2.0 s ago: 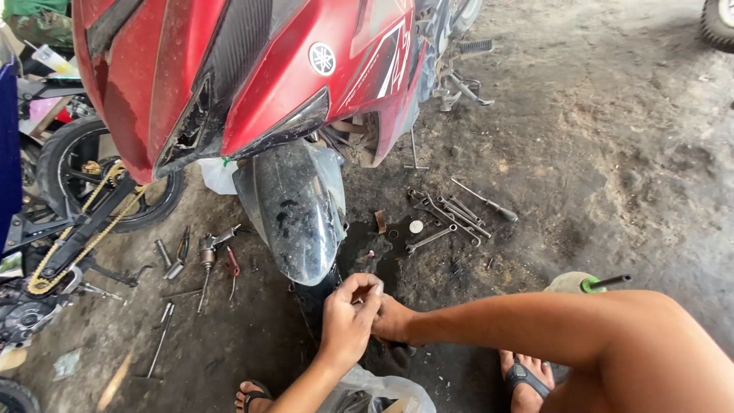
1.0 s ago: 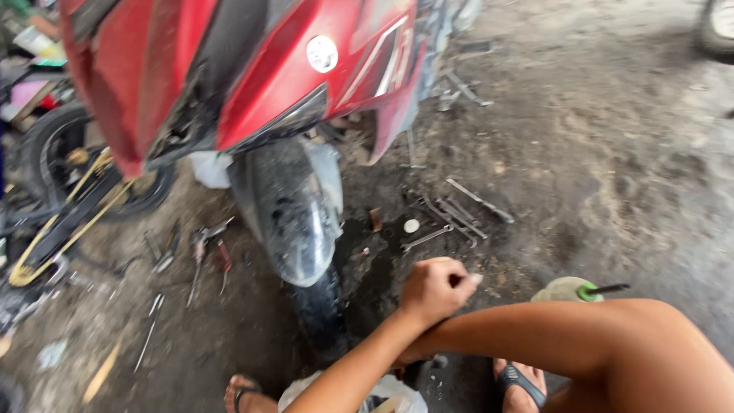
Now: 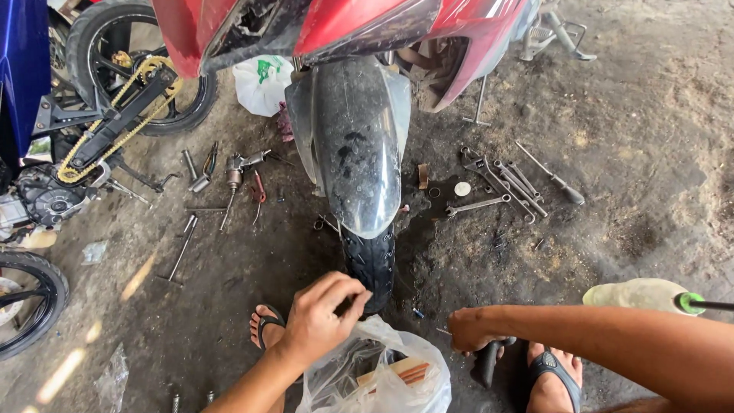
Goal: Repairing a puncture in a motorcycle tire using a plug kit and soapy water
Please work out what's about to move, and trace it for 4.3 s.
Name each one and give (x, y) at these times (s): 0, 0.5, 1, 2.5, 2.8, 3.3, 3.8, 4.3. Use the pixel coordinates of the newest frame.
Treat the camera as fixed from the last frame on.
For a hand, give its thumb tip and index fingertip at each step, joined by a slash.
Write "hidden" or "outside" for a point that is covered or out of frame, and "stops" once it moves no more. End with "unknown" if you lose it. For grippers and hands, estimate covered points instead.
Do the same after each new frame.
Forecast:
plastic squeeze bottle with green cap and black nozzle: (640, 297) (640, 297) (640, 297) (640, 297) (639, 314) (625, 283) (557, 279) (527, 272)
left hand: (365, 294)/(360, 294) (366, 274)/(354, 276) (366, 255)/(340, 276) (362, 261)/(341, 275) (362, 265)/(340, 278) (364, 268)/(340, 281) stops
right hand: (459, 348)/(469, 356) (466, 335)/(475, 341) (462, 351)/(464, 337) (578, 347)/(611, 338) (618, 326)/(690, 313) (612, 306)/(667, 256) (641, 313)/(612, 233) (648, 313)/(612, 226)

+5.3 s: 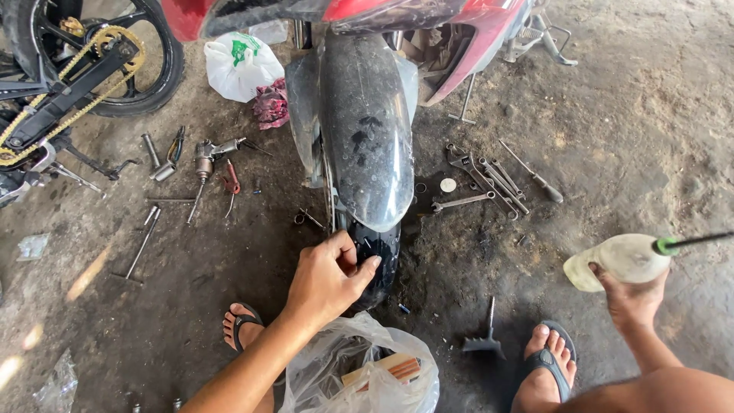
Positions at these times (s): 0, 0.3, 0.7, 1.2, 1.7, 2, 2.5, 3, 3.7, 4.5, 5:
black T-handle tire reamer: (485, 340) (485, 340) (484, 338) (563, 290) (412, 334) (413, 326) (411, 325) (408, 324) (407, 325) (365, 346) (320, 375)
left hand: (372, 262)/(348, 271) (373, 270)/(350, 277) (370, 263)/(345, 272) (374, 266)/(349, 274) (385, 267)/(351, 197) (394, 266)/(353, 195) (394, 265)/(358, 192) (395, 262)/(356, 194) (395, 259)/(357, 195) (388, 262)/(352, 195) (391, 262)/(349, 200)
right hand: (597, 270)/(654, 248) (587, 288)/(637, 286) (491, 365)/(472, 335) (555, 310)/(549, 293) (454, 327)/(420, 285) (450, 331)/(415, 274) (435, 325)/(409, 273) (440, 330)/(413, 271) (432, 327)/(412, 272) (427, 319)/(406, 265) (427, 336)/(398, 273)

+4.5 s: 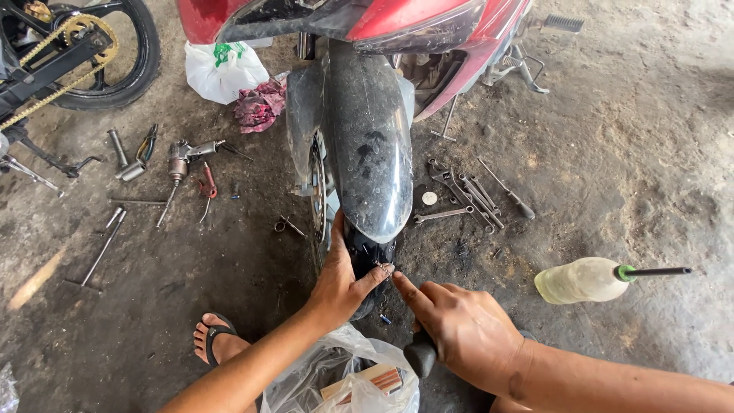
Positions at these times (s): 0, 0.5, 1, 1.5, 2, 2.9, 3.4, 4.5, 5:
black T-handle tire reamer: (421, 344) (418, 337) (419, 338) (416, 352) (414, 350) (414, 344) (412, 339) (413, 366) (381, 380)
left hand: (382, 271)/(347, 205) (384, 271)/(344, 210) (380, 271)/(341, 212) (382, 272)/(340, 214) (382, 274)/(341, 215) (390, 268)/(348, 211) (383, 277)/(351, 206) (335, 229)/(362, 253) (331, 235)/(360, 236)
right hand: (419, 326)/(399, 274) (419, 342)/(391, 282) (422, 337)/(387, 279) (407, 335)/(389, 279) (405, 343)/(390, 277) (408, 330)/(391, 272) (400, 339)/(387, 285) (387, 351)/(377, 320) (372, 364)/(373, 322)

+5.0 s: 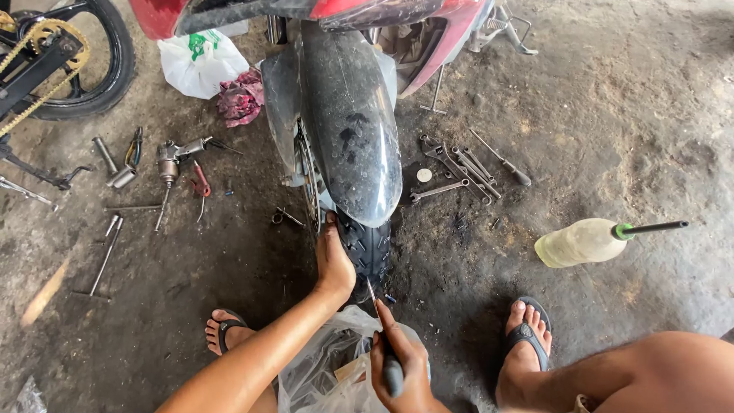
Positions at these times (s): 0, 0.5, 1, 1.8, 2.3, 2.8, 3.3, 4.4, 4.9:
black T-handle tire reamer: (390, 359) (402, 359) (403, 371) (406, 367) (407, 368) (407, 368) (410, 365) (410, 359) (407, 357)
left hand: (328, 221)/(357, 220) (332, 221)/(354, 200) (357, 286)/(345, 208) (359, 288)/(335, 211) (368, 283)/(331, 213) (357, 281)/(340, 207) (359, 276)/(348, 206) (357, 281)/(342, 206) (359, 280)/(340, 205)

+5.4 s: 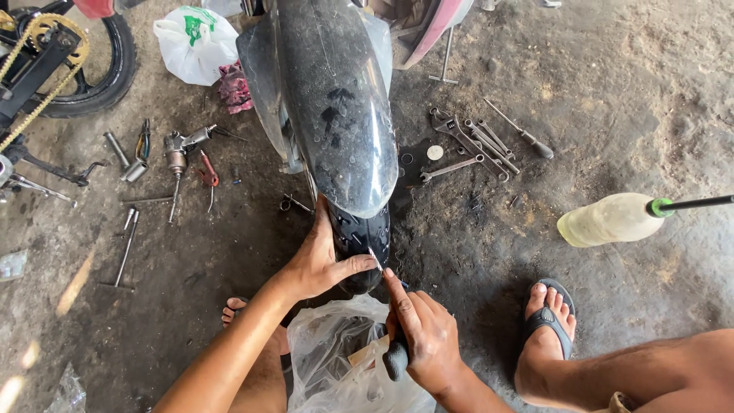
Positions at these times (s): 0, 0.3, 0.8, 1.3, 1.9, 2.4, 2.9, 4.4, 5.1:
black T-handle tire reamer: (397, 346) (394, 347) (402, 337) (397, 352) (423, 341) (435, 333) (427, 339) (427, 282) (473, 297)
right hand: (390, 312)/(390, 268) (385, 307)/(388, 269) (396, 300)/(405, 261) (383, 318)/(384, 274) (384, 322)/(383, 285) (394, 317)/(381, 287) (393, 315)/(388, 279) (416, 295)/(425, 262) (415, 306)/(431, 271)

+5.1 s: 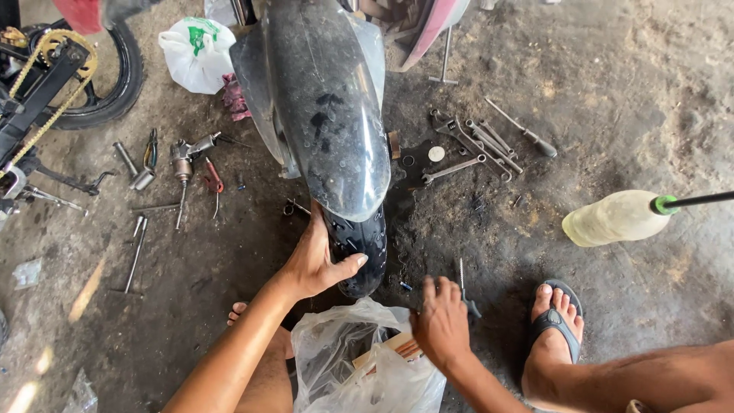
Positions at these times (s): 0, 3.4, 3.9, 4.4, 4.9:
left hand: (358, 261)/(336, 181) (369, 249)/(347, 184) (364, 252)/(326, 182) (343, 243)/(315, 194) (345, 244)/(315, 197)

